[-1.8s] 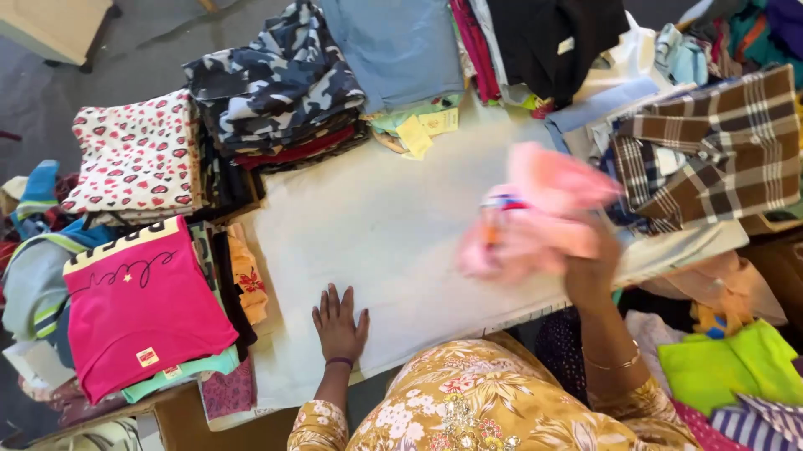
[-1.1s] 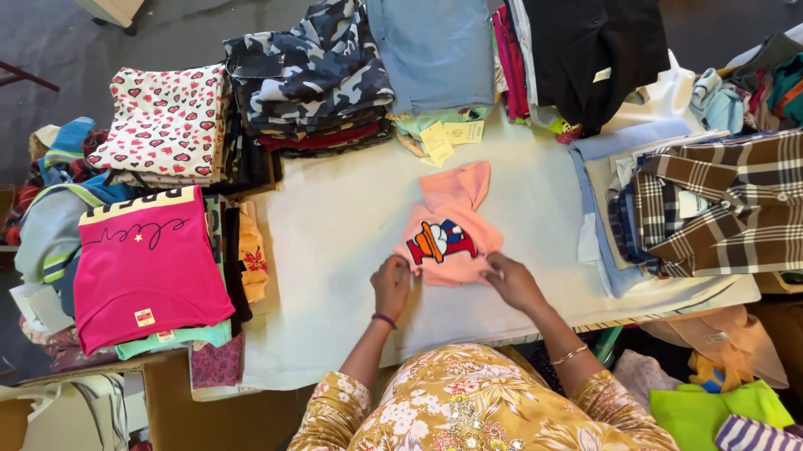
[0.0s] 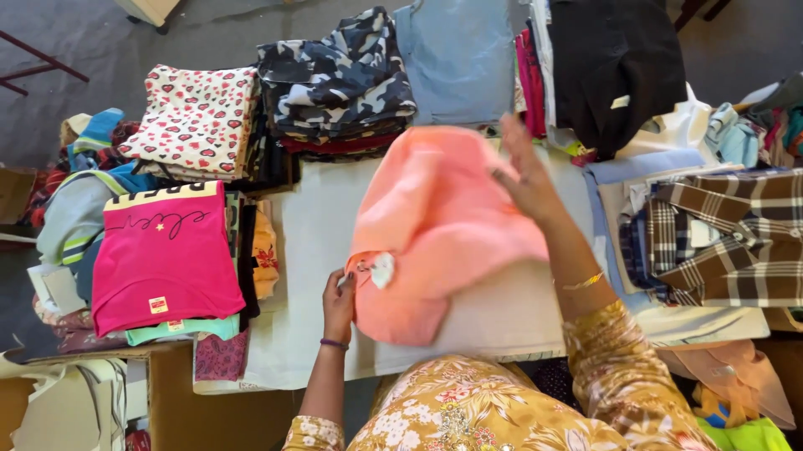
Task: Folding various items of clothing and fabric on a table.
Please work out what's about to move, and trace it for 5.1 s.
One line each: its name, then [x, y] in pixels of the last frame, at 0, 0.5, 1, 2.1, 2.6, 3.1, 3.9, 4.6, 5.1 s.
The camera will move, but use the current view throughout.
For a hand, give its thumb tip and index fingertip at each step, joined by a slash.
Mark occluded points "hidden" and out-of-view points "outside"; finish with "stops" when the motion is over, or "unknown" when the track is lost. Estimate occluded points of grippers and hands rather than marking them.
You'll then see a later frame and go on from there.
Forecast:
peach T-shirt with cartoon duck print: [437, 228] [411, 221] [393, 259] [411, 252] [395, 175] [424, 230] [431, 240] [436, 267] [439, 276]
left hand: [357, 280]/[360, 277] [387, 308]/[385, 304] [302, 309]/[296, 287] [267, 242]/[271, 233] [250, 208]/[255, 197] [327, 294]/[327, 284] [332, 333]/[333, 318] [324, 295]/[314, 283] [323, 231]/[319, 223]
right hand: [494, 170]/[513, 124] [443, 266]/[437, 236] [477, 263]/[469, 245] [516, 231]/[505, 229] [554, 164]/[542, 142] [531, 264]/[524, 251] [552, 286]/[563, 267] [544, 251]/[549, 238] [511, 184]/[523, 171]

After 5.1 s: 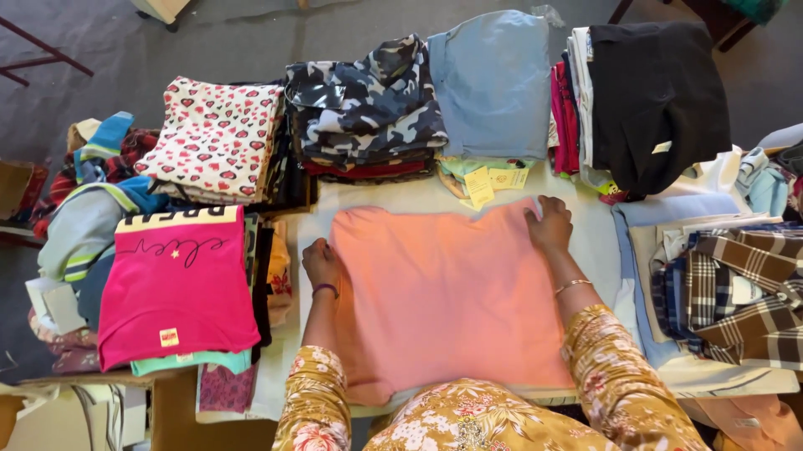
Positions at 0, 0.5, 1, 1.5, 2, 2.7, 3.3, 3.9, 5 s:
left hand: [329, 247]/[325, 238] [324, 233]/[314, 225] [348, 223]/[345, 224] [351, 305]/[351, 281] [349, 298]/[343, 288] [340, 261]/[335, 255] [387, 284]/[365, 253] [363, 413]/[352, 375] [336, 290]/[336, 281]
right hand: [528, 209]/[541, 197] [533, 197]/[546, 194] [540, 210]/[546, 205] [550, 270]/[546, 263] [545, 281]/[552, 268] [548, 250]/[558, 236] [505, 268]/[522, 239] [546, 378]/[544, 351] [551, 295]/[551, 286]

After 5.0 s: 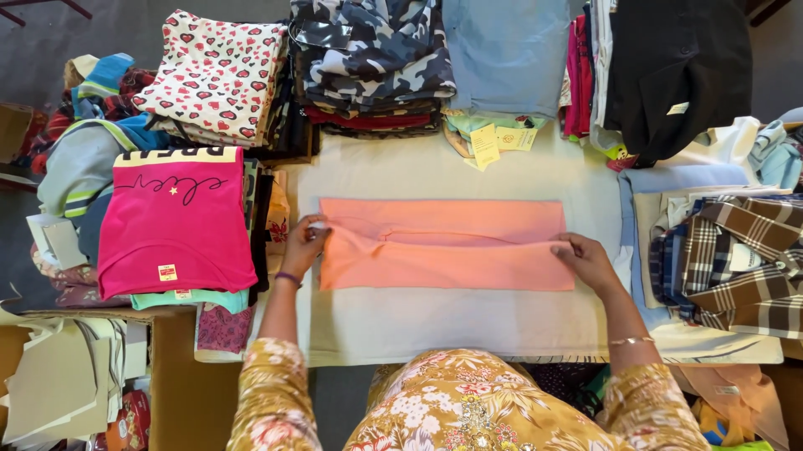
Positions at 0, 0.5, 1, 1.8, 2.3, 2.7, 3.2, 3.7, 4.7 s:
peach T-shirt with cartoon duck print: [445, 246] [444, 243] [445, 242] [445, 240] [443, 241] [428, 244] [389, 245] [384, 247] [472, 282]
left hand: [335, 244]/[335, 235] [330, 246]/[329, 232] [349, 229]/[337, 223] [328, 279]/[319, 284] [326, 269]/[309, 266] [388, 252]/[387, 241] [365, 244]/[365, 225] [343, 243]/[333, 223] [426, 296]/[441, 273]
right hand: [550, 256]/[549, 248] [548, 247]/[559, 231] [549, 246]/[558, 233] [547, 247]/[567, 239] [548, 247]/[564, 246] [509, 238]/[510, 229] [443, 289]/[449, 243] [444, 274]/[448, 254] [495, 267]/[484, 248]

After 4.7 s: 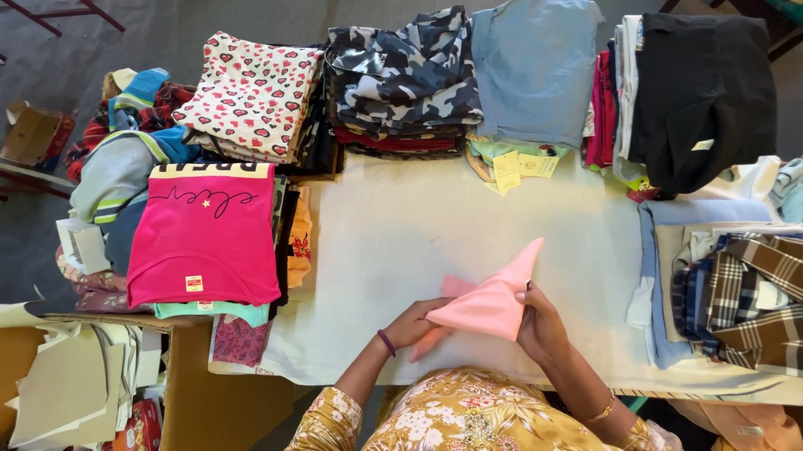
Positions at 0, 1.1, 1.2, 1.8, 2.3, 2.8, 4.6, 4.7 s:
peach T-shirt with cartoon duck print: [487, 304] [438, 259] [439, 260] [408, 323] [199, 206] [165, 256] [165, 229] [165, 229]
left hand: [440, 316]/[455, 293] [405, 289]/[409, 277] [405, 290]/[409, 279] [357, 310]/[366, 290] [155, 215]/[168, 197] [129, 297]/[131, 279] [268, 237]/[238, 216] [319, 258]/[296, 235]
right hand: [512, 291]/[500, 272] [467, 294]/[460, 290] [467, 298]/[459, 293] [474, 310]/[454, 309] [279, 215]/[267, 209] [215, 293]/[215, 289] unknown

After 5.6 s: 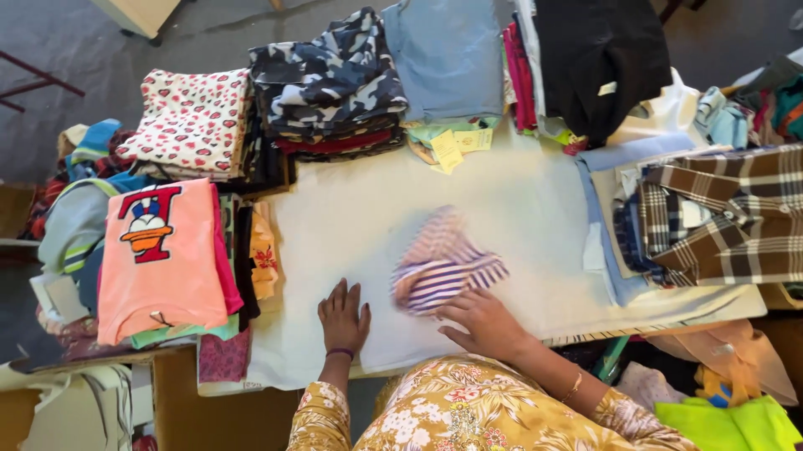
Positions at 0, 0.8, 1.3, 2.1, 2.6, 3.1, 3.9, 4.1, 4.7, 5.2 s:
purple and white striped shirt: [444, 266] [437, 272] [520, 230] [425, 234] [436, 251] [440, 254] [442, 250] [441, 251] [445, 257] [440, 265]
left hand: [364, 306]/[355, 285] [443, 271]/[428, 247] [445, 271]/[444, 261] [368, 306]/[341, 282] [358, 324]/[357, 319] [360, 285]/[358, 278] [370, 291]/[378, 272] [376, 287]/[366, 267] [375, 218]/[360, 209] [362, 272]/[371, 264]
right hand: [443, 328]/[443, 314] [468, 285]/[464, 277] [604, 190]/[609, 187] [457, 295]/[449, 277] [519, 287]/[512, 279] [518, 280]/[519, 276] [514, 276]/[523, 278] [514, 277]/[524, 277] [494, 220]/[507, 198] [513, 246]/[509, 235]

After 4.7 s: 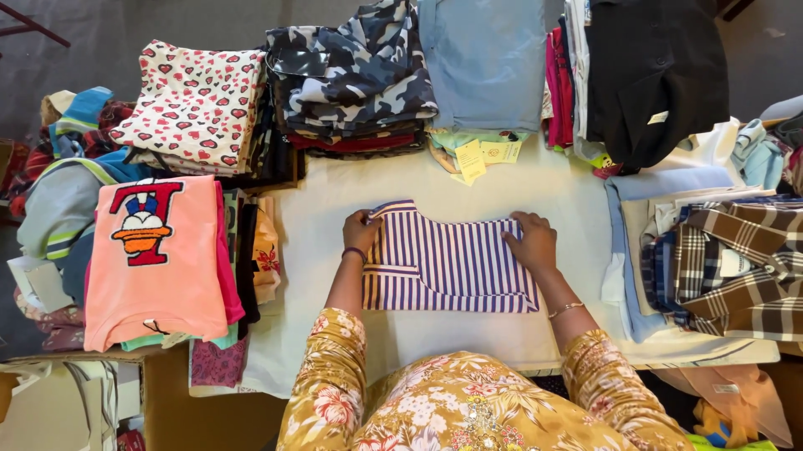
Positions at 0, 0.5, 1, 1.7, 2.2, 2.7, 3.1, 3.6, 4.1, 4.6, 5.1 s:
purple and white striped shirt: [449, 263] [446, 274] [444, 275] [443, 275] [400, 285] [397, 277] [401, 277] [398, 278] [398, 277] [419, 273] [421, 258]
left hand: [378, 215]/[363, 204] [363, 274]/[372, 266] [424, 275]/[414, 243] [433, 288]/[431, 270] [362, 266]/[394, 260] [368, 266]/[377, 261] [366, 264]/[374, 258] [370, 287]/[354, 250] [422, 325]/[403, 275] [414, 306]/[416, 274] [389, 259]/[395, 251]
right hand: [505, 231]/[520, 209] [523, 260]/[520, 248] [493, 271]/[502, 242] [509, 270]/[517, 260] [413, 281]/[402, 257] [419, 322]/[423, 292] [437, 309]/[426, 295] [427, 292]/[427, 267] [425, 274]/[434, 240] [440, 276]/[430, 275] [460, 241]/[460, 228]

